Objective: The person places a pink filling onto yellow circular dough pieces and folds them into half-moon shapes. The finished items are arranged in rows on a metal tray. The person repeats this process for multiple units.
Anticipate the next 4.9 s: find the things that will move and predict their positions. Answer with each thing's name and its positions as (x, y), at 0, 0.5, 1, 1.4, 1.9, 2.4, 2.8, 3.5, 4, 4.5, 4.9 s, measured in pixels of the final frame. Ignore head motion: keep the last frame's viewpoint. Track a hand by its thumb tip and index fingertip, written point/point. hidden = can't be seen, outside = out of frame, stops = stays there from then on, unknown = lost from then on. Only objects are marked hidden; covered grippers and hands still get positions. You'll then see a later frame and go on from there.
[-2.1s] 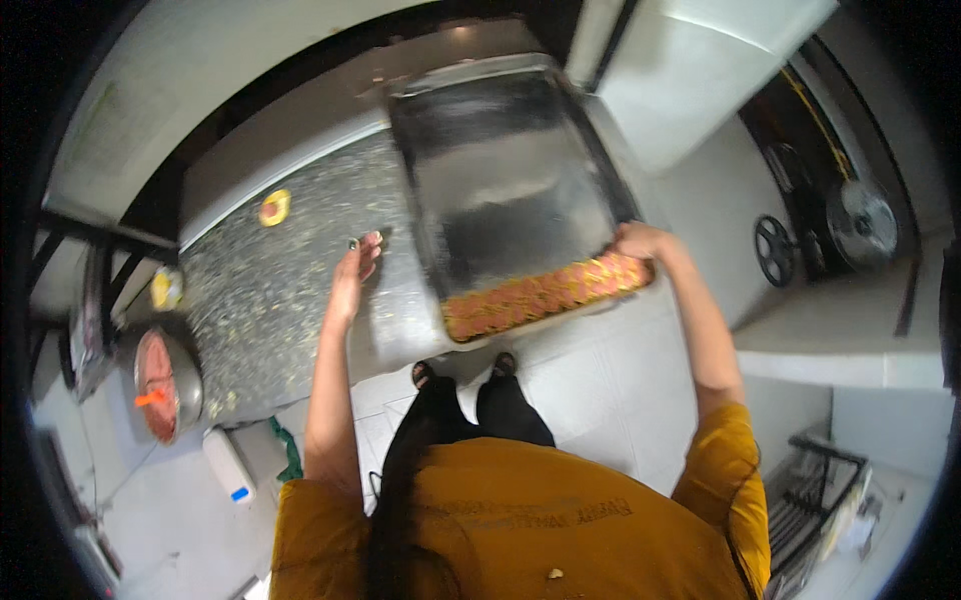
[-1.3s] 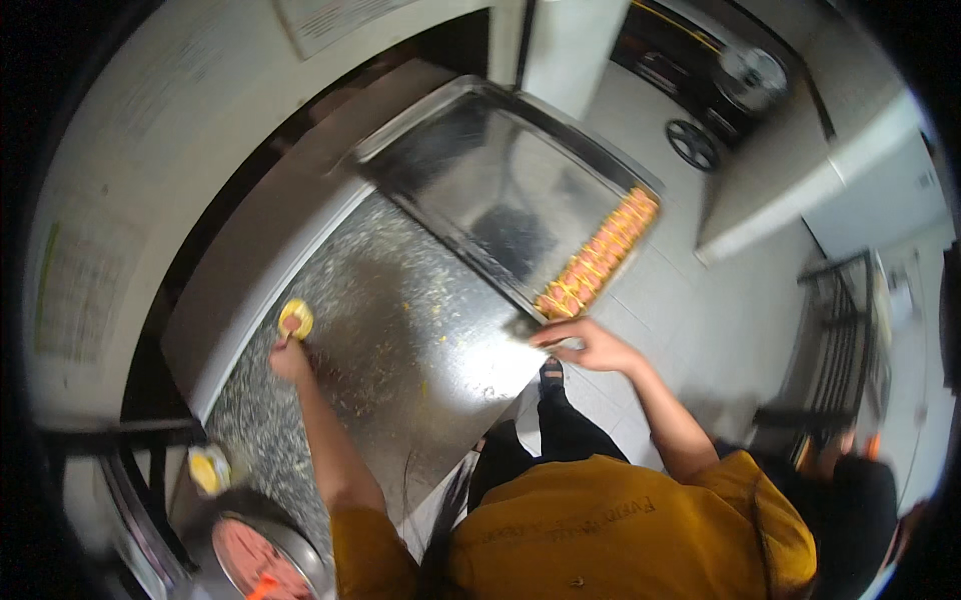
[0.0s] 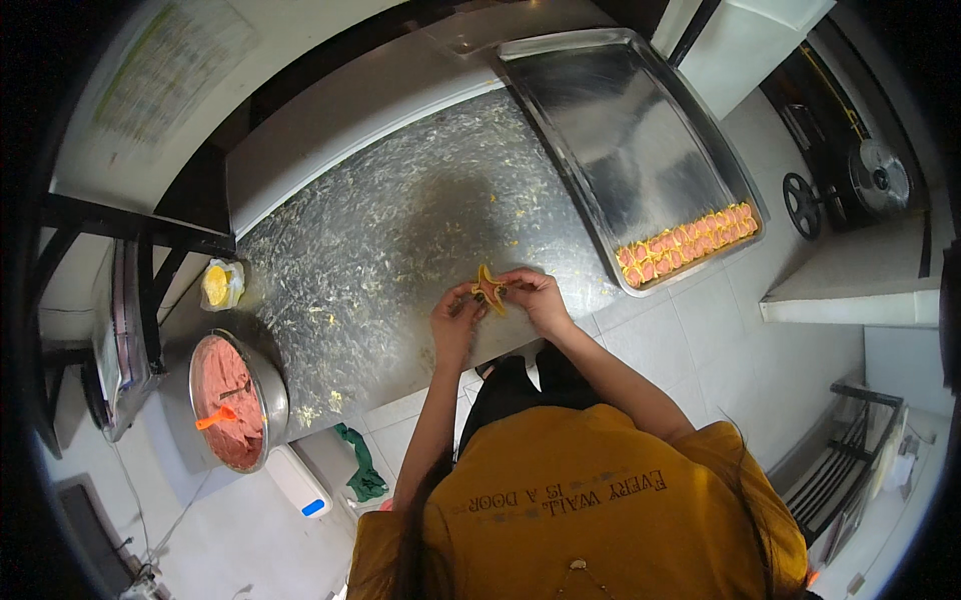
yellow dough wrapper with pink filling: (488, 289) (497, 285) (509, 297) (509, 303) (510, 308) (508, 310) (511, 311) (513, 312) (512, 312) (549, 271) (615, 233)
left hand: (475, 300)/(473, 288) (485, 300)/(476, 288) (504, 313)/(496, 301) (509, 315)/(501, 297) (512, 320)/(500, 308) (509, 319)/(500, 308) (510, 318)/(500, 304) (510, 321)/(503, 303) (499, 327)/(492, 307) (470, 340)/(465, 322) (463, 342)/(459, 329)
right hand: (506, 294)/(498, 281) (524, 289)/(513, 275) (525, 306)/(512, 286) (532, 303)/(516, 295) (525, 310)/(511, 300) (529, 315)/(517, 295) (523, 315)/(514, 299) (524, 314)/(515, 299) (534, 309)/(512, 287) (562, 279)/(547, 266) (625, 241)/(607, 229)

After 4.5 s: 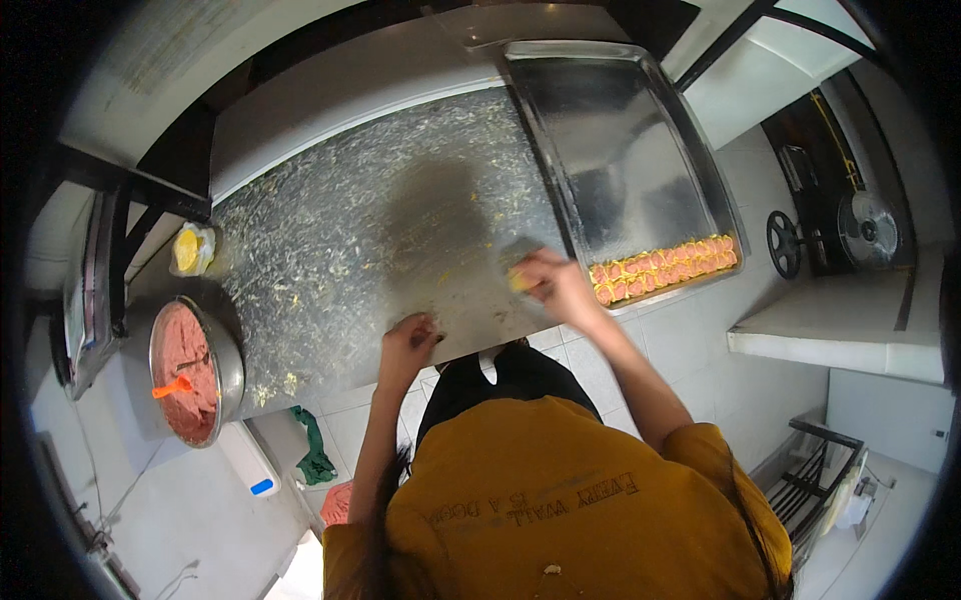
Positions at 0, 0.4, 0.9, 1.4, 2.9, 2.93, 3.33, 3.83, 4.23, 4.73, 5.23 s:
yellow dough wrapper with pink filling: (521, 279) (593, 248) (590, 252) (596, 261) hidden hidden hidden hidden hidden hidden hidden
small stack of yellow dough wrappers: hidden hidden hidden hidden hidden hidden (211, 256) (298, 346) stops
left hand: (433, 337)/(429, 318) (424, 338)/(423, 324) (424, 365)/(421, 353) (353, 391)/(347, 379) (333, 369)/(324, 354) (332, 368)/(324, 354) (304, 356)/(304, 344) (295, 362)/(303, 347) (295, 365)/(299, 349) stops
right hand: (533, 287)/(519, 272) (602, 257)/(586, 243) (602, 253)/(583, 246) (566, 195)/(536, 183) (205, 250)/(207, 237) (205, 247)/(207, 236) (221, 259)/(217, 250) (309, 372)/(302, 360) (304, 368)/(300, 359) (315, 354)/(308, 347) (313, 327)/(308, 322)

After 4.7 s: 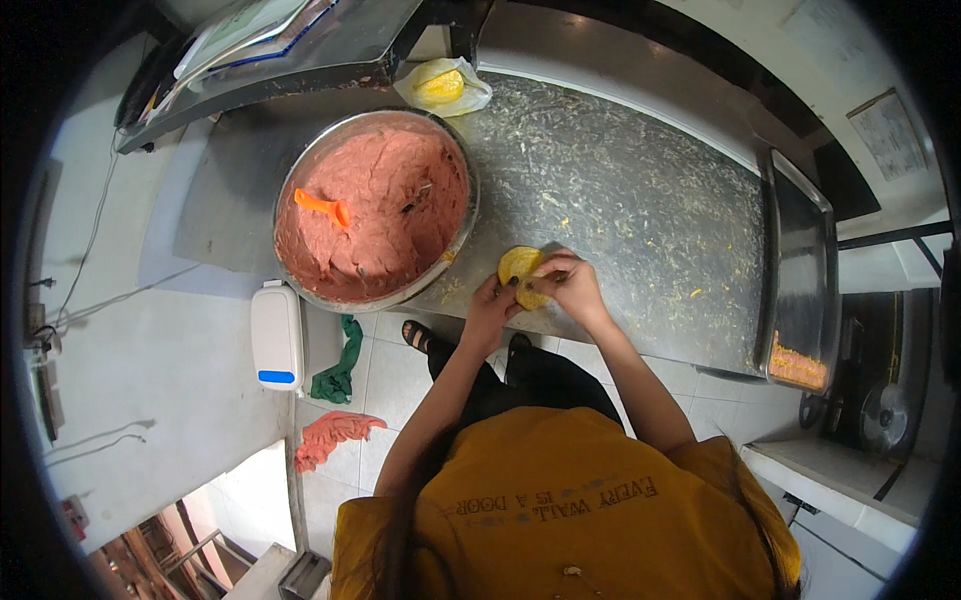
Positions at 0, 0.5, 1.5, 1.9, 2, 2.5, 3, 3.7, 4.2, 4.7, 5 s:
round yellow dough wrapper: hidden (539, 273) (541, 196) stops
round yellow dough wrapper: hidden hidden hidden hidden (542, 240) (581, 198) stops
round yellow dough wrapper: hidden hidden hidden hidden hidden hidden hidden (557, 261) (620, 202) stops
left hand: (511, 282)/(517, 273) (510, 287)/(511, 275) (493, 274)/(492, 268) (501, 273)/(500, 267) (500, 274)/(499, 268) (500, 276)/(497, 272) (502, 275)/(503, 270) (511, 275)/(511, 268) (499, 281)/(497, 276) (502, 278)/(502, 268) (512, 273)/(515, 265)
right hand: (539, 284)/(535, 274) (556, 259)/(552, 250) (530, 242)/(534, 222) (536, 263)/(532, 249) (555, 242)/(551, 228) (575, 218)/(584, 199) (532, 274)/(531, 261) (572, 257)/(565, 248) (618, 211)/(618, 198) (585, 232)/(584, 218) (540, 274)/(537, 258)

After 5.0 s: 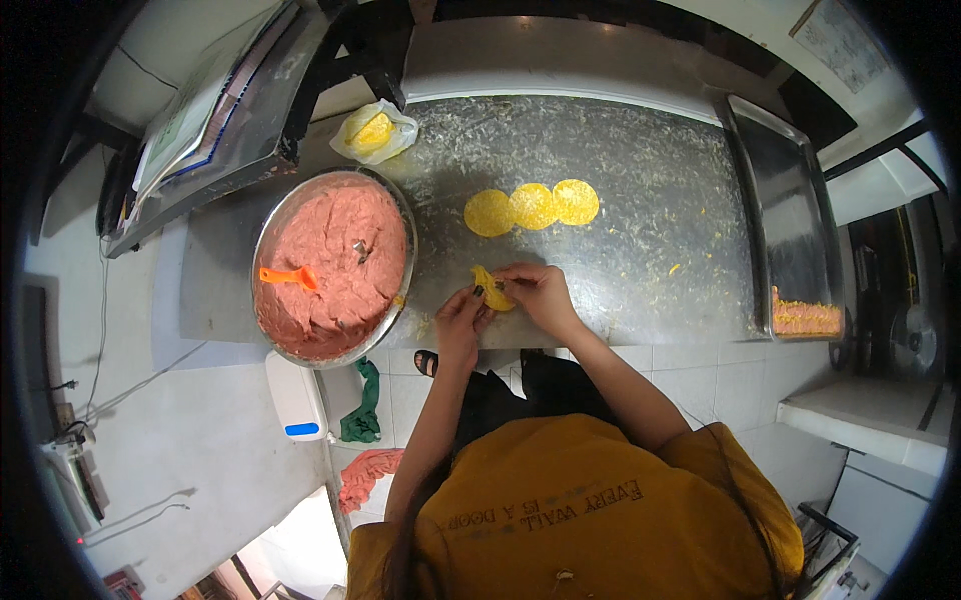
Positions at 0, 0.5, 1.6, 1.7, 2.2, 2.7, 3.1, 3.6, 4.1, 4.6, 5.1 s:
small stack of yellow dough wrappers: (491, 289) (498, 288) (489, 303) (495, 301) (526, 286) (487, 294) (488, 291) (492, 294) stops
round yellow dough wrapper: hidden hidden hidden hidden hidden (586, 278) (589, 281) (615, 242) (644, 206) (639, 204) (646, 202)
left hand: (477, 295)/(480, 287) (495, 295)/(492, 284) (471, 307)/(471, 294) (474, 304)/(474, 292) (517, 291)/(513, 274) (471, 302)/(469, 287) (470, 292)/(468, 285) (473, 296)/(470, 285) stops
right hand: (504, 290)/(498, 275) (516, 284)/(512, 275) (613, 213)/(614, 194) (612, 211)/(615, 194) (539, 280)/(536, 274) (597, 276)/(602, 258) (601, 277)/(608, 252) (629, 239)/(637, 217) (623, 224)/(624, 202) (644, 214)/(645, 204) (644, 220)/(644, 202)

